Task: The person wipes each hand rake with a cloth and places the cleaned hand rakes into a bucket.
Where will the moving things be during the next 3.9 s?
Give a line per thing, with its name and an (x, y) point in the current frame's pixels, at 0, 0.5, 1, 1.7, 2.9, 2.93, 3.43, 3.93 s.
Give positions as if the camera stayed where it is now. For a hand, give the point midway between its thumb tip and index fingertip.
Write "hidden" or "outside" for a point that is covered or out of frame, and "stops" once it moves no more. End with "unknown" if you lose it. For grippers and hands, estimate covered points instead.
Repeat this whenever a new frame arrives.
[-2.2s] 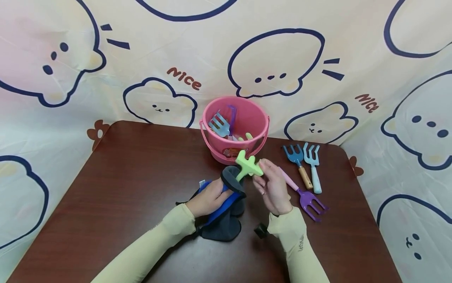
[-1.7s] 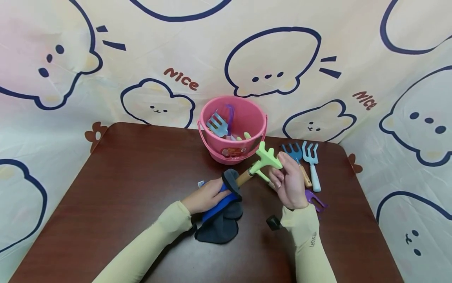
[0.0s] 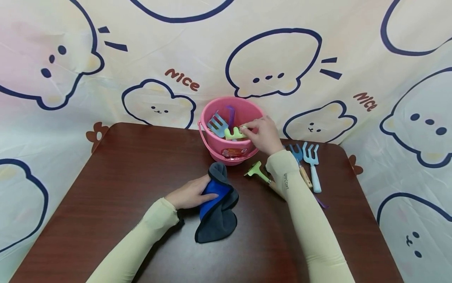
blue and gray cloth: (218, 204) (218, 204) (218, 204) (218, 203) (214, 211) (214, 212) (211, 214) (215, 211)
green rake with wooden handle: (267, 180) (267, 180) (267, 180) (269, 180) (239, 198) (239, 199) (241, 199) (243, 192)
right hand: (236, 128) (242, 128) (268, 138) (265, 185) (234, 201) (233, 201) (240, 199) (243, 193)

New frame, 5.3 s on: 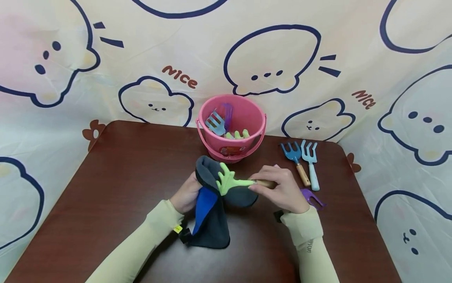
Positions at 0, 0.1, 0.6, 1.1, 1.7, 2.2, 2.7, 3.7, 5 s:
blue and gray cloth: (213, 204) (214, 209) (210, 214) (211, 209) (212, 203) (207, 202) (208, 205) (212, 199) (220, 213)
green rake with wooden handle: (245, 183) (240, 184) (238, 190) (238, 191) (229, 179) (224, 185) (227, 195) (229, 180) (236, 183)
left hand: (212, 174) (216, 177) (217, 190) unknown
right hand: (245, 185) (237, 185) (235, 192) (238, 191) (228, 182) (217, 189) (223, 184) (240, 177) (247, 177)

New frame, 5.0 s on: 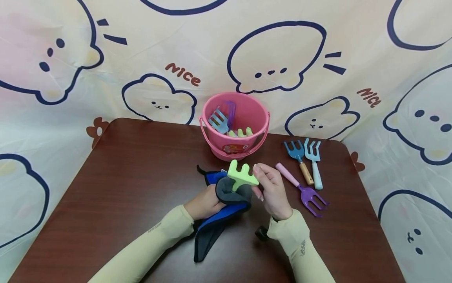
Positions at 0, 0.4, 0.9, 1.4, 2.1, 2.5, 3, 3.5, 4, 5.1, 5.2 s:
blue and gray cloth: (223, 211) (221, 212) (216, 218) (217, 219) (217, 219) (218, 218) (218, 219) (218, 219) (217, 219) (226, 210) (226, 213)
green rake with wooden handle: (239, 182) (247, 177) (272, 167) (281, 138) (239, 126) stops
purple rake with pink handle: (301, 189) (301, 189) (301, 189) (301, 189) (301, 189) (301, 189) (301, 189) (289, 179) (300, 172) (245, 190) (244, 190)
right hand: (250, 175) (264, 168) (295, 160) (299, 134) (240, 121) (247, 122) (290, 161) (280, 174) (299, 157) (251, 183) (247, 185)

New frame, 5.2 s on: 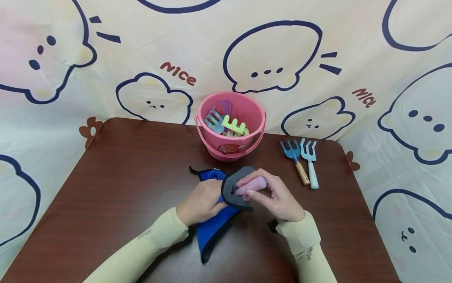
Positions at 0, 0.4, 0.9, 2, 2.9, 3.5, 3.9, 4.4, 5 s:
blue and gray cloth: (222, 214) (216, 213) (215, 212) (215, 210) (209, 211) (219, 218) stops
purple rake with pink handle: (239, 191) (237, 192) (239, 194) (262, 191) (271, 194) (249, 195) (254, 194) (264, 192) (275, 191)
left hand: (231, 194) (226, 196) (226, 194) (221, 195) (219, 188) (232, 200) (231, 198) (229, 196) (226, 195)
right hand: (243, 186) (243, 185) (244, 187) (274, 174) (287, 174) (257, 183) (262, 181) (273, 177) (286, 173)

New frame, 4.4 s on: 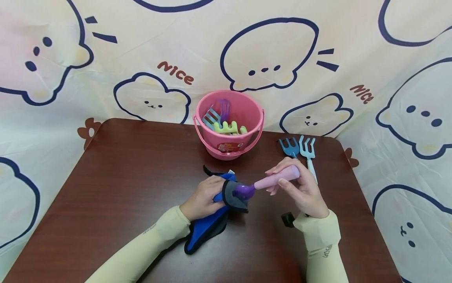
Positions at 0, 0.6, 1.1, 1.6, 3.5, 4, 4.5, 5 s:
blue and gray cloth: (217, 213) (215, 215) (215, 218) hidden (223, 193) (221, 196) (227, 205) (230, 209)
purple rake with pink handle: (256, 186) (265, 185) (282, 177) (243, 174) (229, 168) (227, 168) (238, 179) (243, 177)
right hand: (271, 175) (284, 171) (308, 164) (266, 171) (234, 179) (233, 182) (239, 179) (249, 172)

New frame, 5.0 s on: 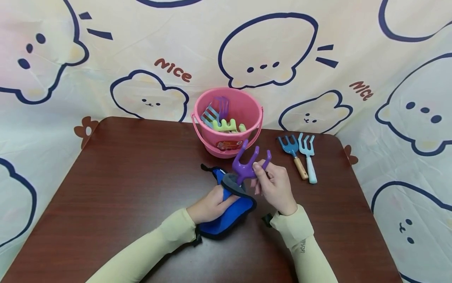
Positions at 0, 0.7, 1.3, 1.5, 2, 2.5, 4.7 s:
blue and gray cloth: (229, 208) (227, 211) (225, 208) (225, 209) (226, 211) (226, 212) (221, 193)
purple rake with pink handle: (242, 176) (306, 155) (297, 125) (278, 100) (229, 114) (221, 112) (221, 112)
blue rake with wooden handle: (295, 156) (295, 156) (295, 156) (295, 156) (295, 156) hidden (258, 159)
left hand: (238, 189) (233, 202) (231, 198) (231, 201) (233, 205) (232, 205) (214, 172)
right hand: (248, 171) (319, 150) (309, 121) (282, 101) (233, 116) (246, 111) (253, 165)

